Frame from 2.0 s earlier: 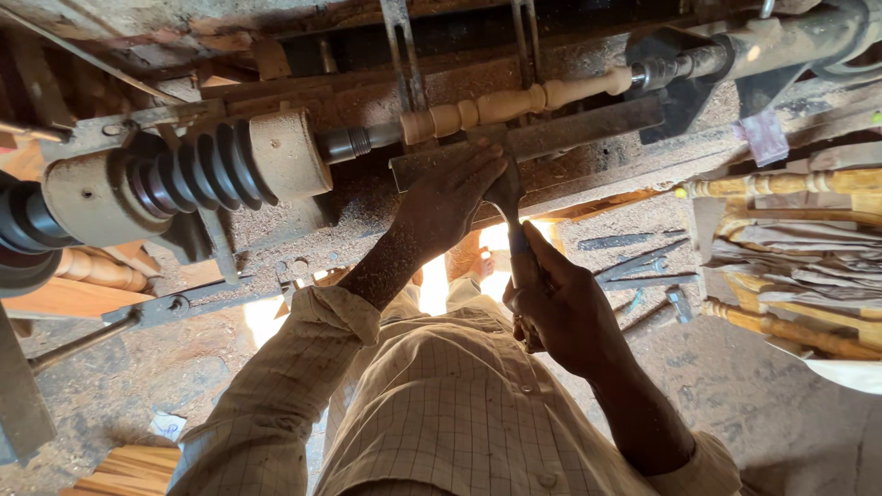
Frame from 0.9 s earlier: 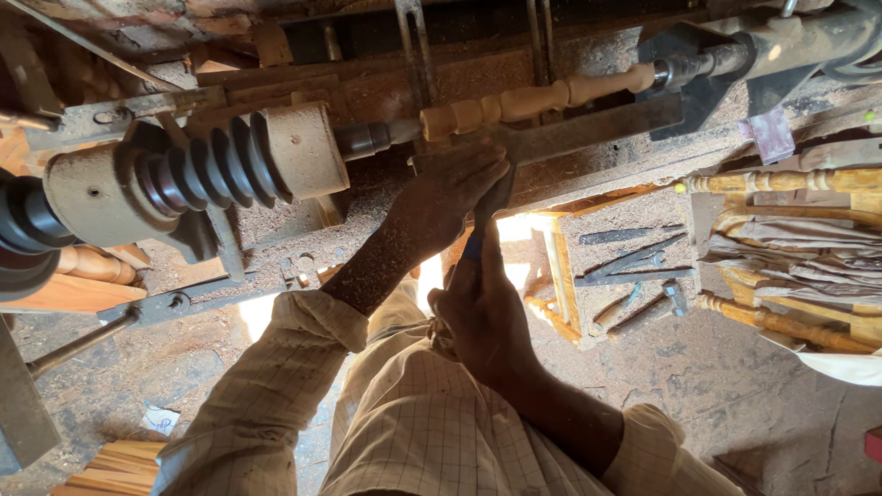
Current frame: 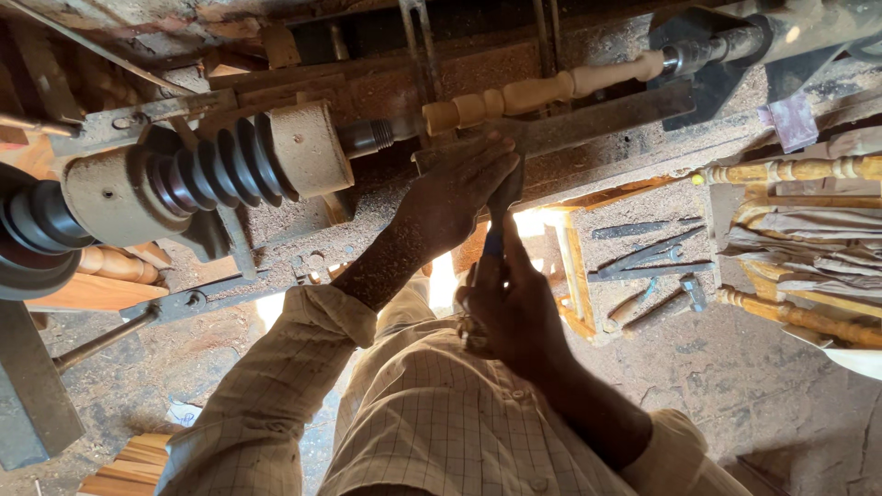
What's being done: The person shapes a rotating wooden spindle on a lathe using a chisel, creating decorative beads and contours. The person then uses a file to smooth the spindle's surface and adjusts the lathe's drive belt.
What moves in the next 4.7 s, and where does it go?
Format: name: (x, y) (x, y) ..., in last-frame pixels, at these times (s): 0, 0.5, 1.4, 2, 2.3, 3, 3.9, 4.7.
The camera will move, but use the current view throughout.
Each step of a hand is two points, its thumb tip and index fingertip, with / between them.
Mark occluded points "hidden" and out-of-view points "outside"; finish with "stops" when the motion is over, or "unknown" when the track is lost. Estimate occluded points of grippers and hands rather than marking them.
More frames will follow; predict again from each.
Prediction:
wide flat chisel with blue-banded wooden handle: (495, 234) (534, 246) (524, 235) (511, 236) (561, 229) (571, 223) (578, 219) (582, 215)
left hand: (486, 193)/(514, 154) (508, 189)/(534, 160) (504, 196)/(529, 156) (500, 193)/(526, 156) (529, 187)/(540, 150) (524, 184)/(544, 146) (521, 187)/(544, 144) (527, 183)/(545, 145)
right hand: (466, 291)/(505, 206) (516, 295)/(536, 221) (516, 261)/(532, 202) (495, 282)/(519, 213) (563, 290)/(559, 202) (592, 284)/(567, 200) (608, 276)/(574, 194) (615, 273)/(577, 190)

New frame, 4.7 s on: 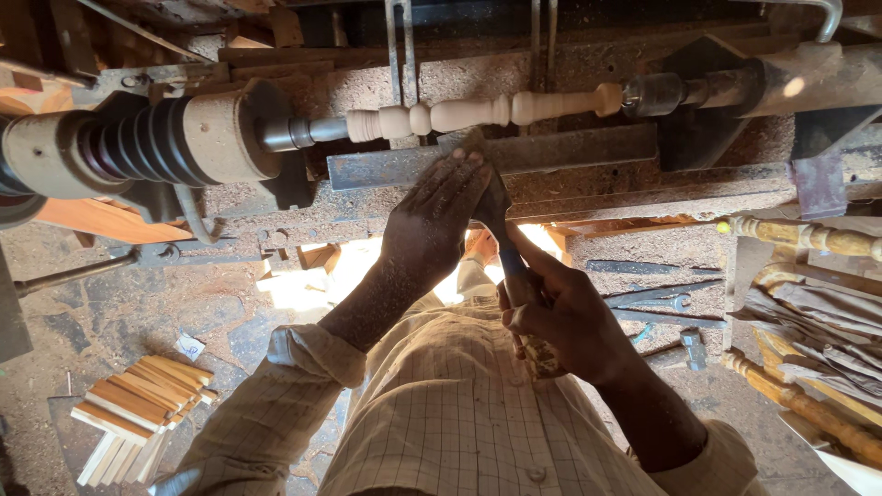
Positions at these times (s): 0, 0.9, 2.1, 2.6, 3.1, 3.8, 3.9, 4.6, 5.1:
wide flat chisel with blue-banded wooden handle: (507, 251) (532, 262) (609, 219) (612, 214) (579, 248) (543, 254) (533, 254) (521, 251) (575, 248)
left hand: (469, 205)/(485, 170) (496, 211)/(512, 178) (541, 210)/(538, 174) (547, 211)/(541, 173) (554, 220)/(566, 179) (530, 215)/(549, 178) (525, 217)/(545, 179) (518, 204)/(545, 180) (529, 205)/(554, 176)
right hand: (514, 321)/(505, 224) (537, 336)/(536, 243) (650, 271)/(613, 208) (655, 260)/(618, 203) (581, 311)/(591, 252) (527, 309)/(558, 249) (513, 301)/(543, 249) (495, 283)/(537, 232) (577, 320)/(579, 231)

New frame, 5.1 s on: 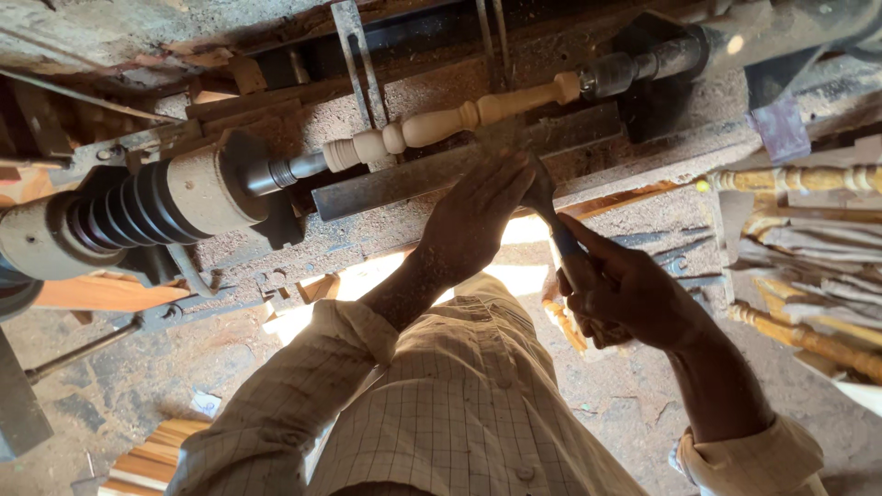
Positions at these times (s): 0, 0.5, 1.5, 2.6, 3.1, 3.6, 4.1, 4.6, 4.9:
wide flat chisel with blue-banded wooden handle: (561, 234) (576, 225) (494, 250) (535, 248) (531, 277) (486, 174) stops
long flat steel chisel with rounded tip: (675, 284) (675, 284) (675, 284) (675, 284) (675, 284) (675, 284) (675, 283) (673, 280) (662, 310)
left hand: (510, 202)/(528, 170) (523, 205)/(527, 173) (484, 212)/(510, 172) (512, 208)/(522, 179) (447, 304)/(461, 275) (480, 331)/(482, 303) (469, 351)/(467, 329) (460, 361)/(456, 340) (467, 363)/(459, 339)
right hand: (577, 302)/(562, 217) (605, 291)/(567, 205) (466, 306)/(502, 224) (531, 301)/(541, 231) (528, 314)/(531, 290) (516, 223)/(526, 200) (612, 279)/(619, 279) (636, 268)/(628, 275) (638, 290)/(637, 298)

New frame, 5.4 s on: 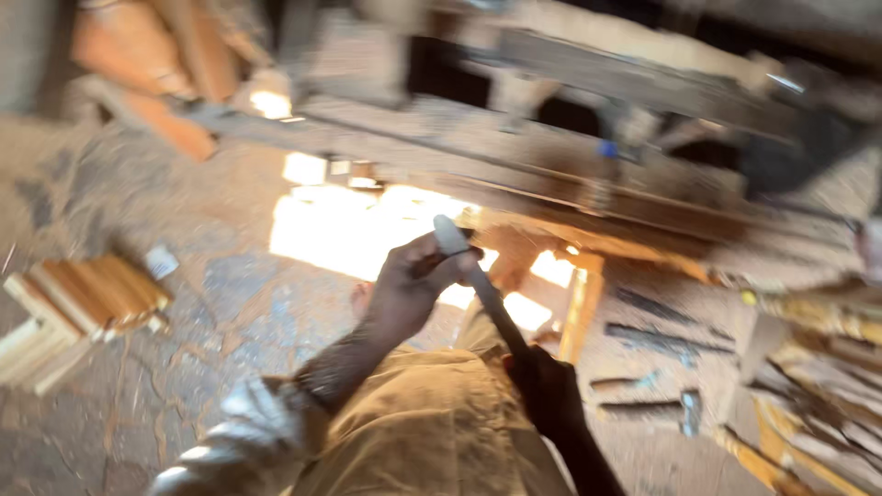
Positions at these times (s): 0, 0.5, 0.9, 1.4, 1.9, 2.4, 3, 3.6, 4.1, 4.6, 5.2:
long flat steel chisel with rounded tip: (496, 310) (350, 334) (347, 283) (236, 167) (176, 135) (144, 123) (181, 157) (234, 138) (251, 123) (237, 116) (163, 43)
left hand: (468, 266)/(473, 244) (185, 225)/(254, 248) (270, 217)/(299, 213) (246, 120)/(275, 118) (211, 76)/(248, 82) (194, 52)/(236, 71) (197, 64)/(241, 87) (214, 72)/(249, 94) (228, 79)/(252, 93) (218, 74)/(235, 78) (171, 77)/(172, 54)
right hand: (508, 359)/(513, 363) (408, 339)/(440, 349) (382, 309)/(407, 289) (239, 200)/(265, 153) (177, 151)/(216, 116) (151, 116)/(190, 67) (187, 166)/(222, 120) (244, 177)/(268, 125) (288, 164)/(296, 140) (278, 154)/(279, 157) (212, 105)/(194, 118)

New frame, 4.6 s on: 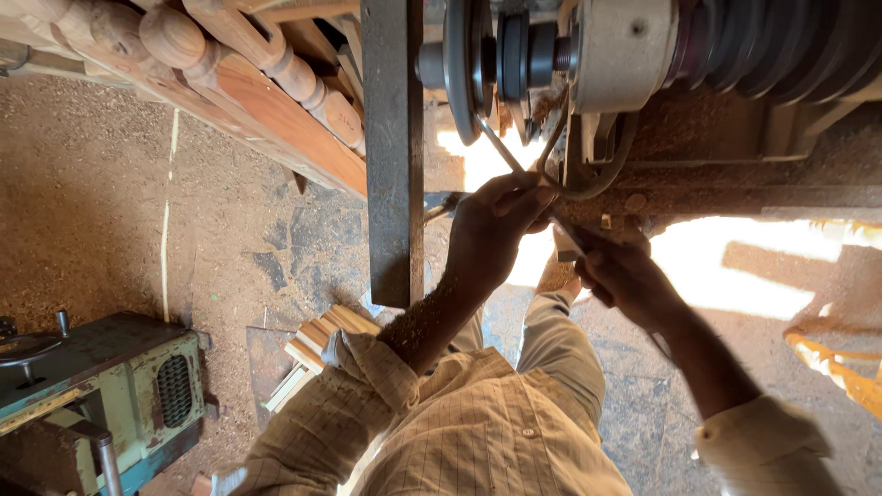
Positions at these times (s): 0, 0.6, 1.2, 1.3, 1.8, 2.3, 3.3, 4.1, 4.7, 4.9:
long flat steel chisel with rounded tip: (572, 237) (492, 186) (533, 295) (519, 282) (501, 264) (514, 305) (606, 295) (616, 253) (573, 245) (556, 235)
left hand: (540, 195)/(539, 184) (494, 213)/(482, 183) (509, 185)/(537, 195) (502, 169)/(527, 180) (494, 155)/(521, 150) (495, 184)/(527, 195) (533, 182)/(556, 182) (547, 190)/(557, 187) (538, 192)/(537, 186) (528, 192)/(527, 182)
right hand: (592, 252)/(564, 239) (510, 215)/(484, 228) (513, 266)/(528, 224) (498, 247)/(515, 203) (474, 231)/(486, 193) (486, 276)/(519, 211) (572, 299)/(584, 230) (620, 266)/(607, 223) (590, 256)/(567, 252) (576, 249)/(565, 276)

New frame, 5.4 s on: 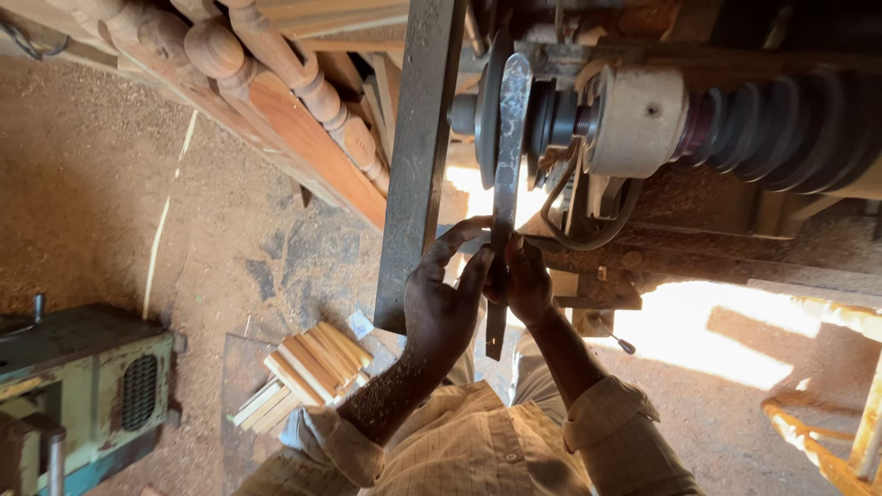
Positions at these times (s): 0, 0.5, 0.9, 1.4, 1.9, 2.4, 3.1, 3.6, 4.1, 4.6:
long flat steel chisel with rounded tip: (504, 209) (578, 355) (509, 351) (495, 312) (493, 358) (537, 369) (593, 352) (599, 331) (570, 306) (503, 232)
left hand: (486, 254)/(482, 228) (544, 276)/(549, 244) (511, 236)/(532, 251) (500, 205)/(527, 208) (490, 238)/(519, 258) (512, 237)/(540, 245) (539, 254)/(561, 255) (545, 256)/(562, 258) (544, 253)/(550, 245) (495, 247)/(490, 227)
right hand: (515, 240)/(487, 257) (560, 337)/(557, 300) (498, 325)/(521, 276) (476, 280)/(513, 232) (474, 336)/(516, 280) (508, 348)/(540, 283) (570, 351)/(575, 287) (589, 338)/(581, 287) (576, 321)/(561, 275) (509, 263)/(488, 273)

